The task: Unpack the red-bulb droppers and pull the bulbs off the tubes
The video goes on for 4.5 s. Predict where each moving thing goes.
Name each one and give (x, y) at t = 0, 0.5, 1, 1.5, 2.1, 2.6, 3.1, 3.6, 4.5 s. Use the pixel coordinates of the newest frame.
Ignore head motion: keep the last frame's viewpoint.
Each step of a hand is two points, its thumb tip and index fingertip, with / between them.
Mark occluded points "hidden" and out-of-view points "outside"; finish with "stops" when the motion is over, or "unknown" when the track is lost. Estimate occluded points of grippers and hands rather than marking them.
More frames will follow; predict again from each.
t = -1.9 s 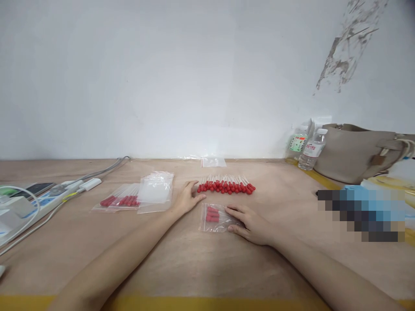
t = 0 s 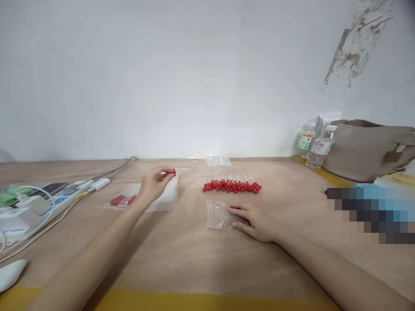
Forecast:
clear zip bag: (224, 215) (225, 214) (222, 216) (221, 218) (195, 221) (162, 198) stops
clear zip bag: (133, 196) (133, 196) (133, 196) (133, 196) (133, 196) (133, 196) (137, 197) (204, 209) (232, 229)
bunch of red-bulb droppers: (176, 171) (203, 184) (203, 184) hidden hidden hidden hidden hidden hidden
left hand: (175, 174)/(176, 173) (200, 189)/(206, 180) (197, 194)/(200, 185) (205, 221)/(207, 202) (186, 210)/(195, 195) (166, 181)/(175, 176) (139, 194)/(130, 196) (198, 195)/(192, 195) (222, 223)/(218, 213)

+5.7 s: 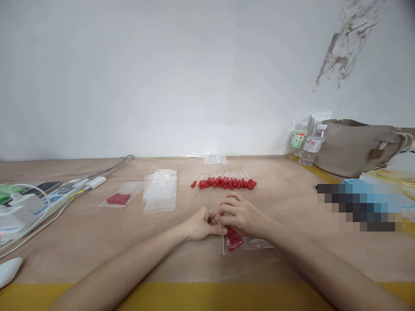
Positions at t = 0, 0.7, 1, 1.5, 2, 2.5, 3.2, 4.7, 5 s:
clear zip bag: (244, 238) (237, 230) (236, 230) (236, 230) (236, 231) (238, 233) (228, 223) (225, 213) (225, 213)
left hand: (229, 233)/(220, 233) (224, 220)/(217, 208) (225, 222)/(216, 207) (220, 220)/(214, 207) (222, 221)/(215, 208) (223, 224)/(217, 210) (210, 214)/(216, 213) (214, 216)/(215, 215) (214, 214)/(218, 213)
right hand: (223, 221)/(223, 225) (225, 217)/(222, 210) (224, 217)/(221, 209) (224, 217)/(222, 209) (224, 217)/(219, 210) (225, 218)/(218, 223) (232, 212)/(229, 205) (231, 218)/(226, 204) unknown

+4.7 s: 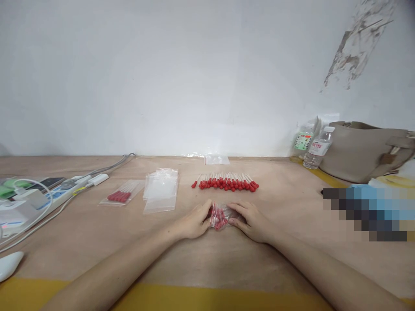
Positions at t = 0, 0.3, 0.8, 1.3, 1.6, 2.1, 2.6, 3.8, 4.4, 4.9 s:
bunch of red-bulb droppers: (218, 213) (216, 212) (192, 198) (190, 171) (197, 179) stops
bunch of red-bulb droppers: hidden hidden (223, 219) (223, 219) (223, 219) (223, 219) (223, 219) (221, 219) (220, 211) (215, 207)
left hand: (214, 218)/(214, 217) (214, 216)/(218, 214) (186, 198)/(188, 194) (191, 175)/(191, 172) (198, 182)/(198, 178) (195, 182)/(196, 179) (221, 223)/(228, 218) (218, 221)/(226, 219) (217, 217)/(224, 211) (209, 206)/(211, 208)

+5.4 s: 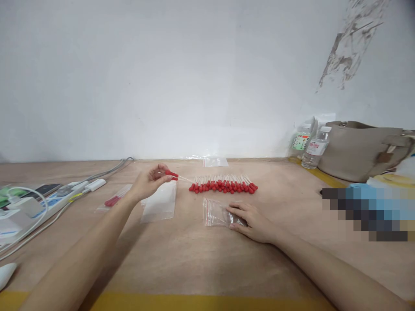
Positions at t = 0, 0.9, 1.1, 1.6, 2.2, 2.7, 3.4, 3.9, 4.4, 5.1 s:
clear zip bag: (223, 215) (223, 214) (222, 217) (218, 218) (158, 214) (147, 215) stops
clear zip bag: (116, 200) (116, 200) (116, 200) (116, 200) (120, 200) (122, 200) (188, 212) (226, 219) (228, 220) (237, 223)
bunch of red-bulb droppers: (178, 176) (196, 185) (195, 185) hidden hidden hidden hidden hidden hidden hidden
left hand: (173, 176)/(169, 172) (204, 191)/(208, 186) (210, 219)/(219, 205) (207, 218)/(204, 198) (165, 188)/(171, 178) (131, 188)/(120, 189) (190, 206)/(189, 202) (212, 212)/(205, 201) (217, 215)/(213, 208) (222, 214)/(219, 216)
right hand: (232, 227)/(225, 209) (232, 227)/(225, 209) (232, 229)/(224, 208) (230, 230)/(223, 211) (232, 222)/(225, 211) (231, 223)/(226, 211) (235, 218)/(230, 202) (233, 222)/(230, 211) (229, 221)/(225, 211) (222, 220)/(216, 212)

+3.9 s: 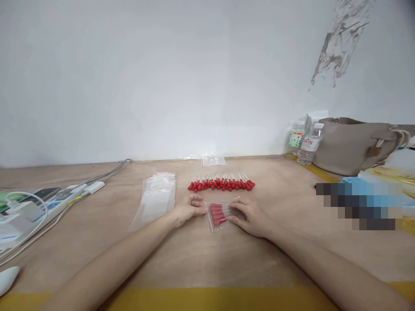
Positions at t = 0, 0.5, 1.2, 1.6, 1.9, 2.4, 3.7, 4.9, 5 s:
clear zip bag: (225, 214) (226, 215) (235, 217) (237, 218) (237, 218) (236, 221) (226, 212) stops
left hand: (212, 209)/(204, 199) (216, 212)/(212, 205) (221, 211)/(219, 212) (221, 209)/(221, 212) (222, 215)/(217, 213) (227, 222)/(227, 217) (211, 216)/(219, 209) (211, 217)/(214, 215) (210, 216)/(212, 215)
right hand: (231, 218)/(228, 208) (227, 217)/(224, 207) (222, 217)/(215, 209) (222, 218)/(216, 210) (222, 218)/(216, 210) (223, 221)/(216, 222) (235, 216)/(232, 208) stops

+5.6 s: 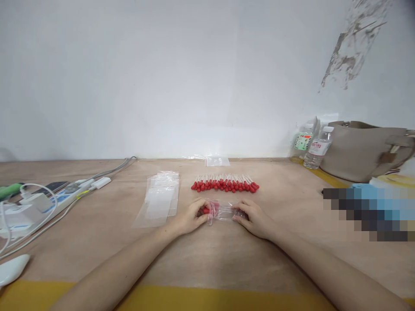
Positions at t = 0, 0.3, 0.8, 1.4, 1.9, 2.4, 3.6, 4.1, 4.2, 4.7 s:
bunch of red-bulb droppers: (213, 212) (193, 196) (187, 179) (190, 183) (190, 185) (190, 185) (190, 185) hidden hidden hidden
bunch of red-bulb droppers: (220, 206) (220, 206) (220, 206) (220, 206) (219, 206) (216, 209) (192, 175) (190, 183) stops
left hand: (212, 215)/(212, 213) (188, 196)/(187, 192) (186, 181)/(188, 181) (186, 193)/(193, 182) (213, 211)/(217, 206) (210, 212)/(214, 210) (191, 178)/(192, 178) (197, 181)/(195, 179) (204, 196)/(208, 189) (205, 219)/(211, 204)
right hand: (235, 217)/(231, 210) (236, 217)/(232, 210) (236, 217)/(232, 210) (236, 217)/(232, 210) (236, 221)/(229, 206) (237, 221)/(229, 207) (237, 221)/(229, 208) (237, 221)/(229, 207) (237, 222)/(228, 206) (237, 231)/(225, 214)

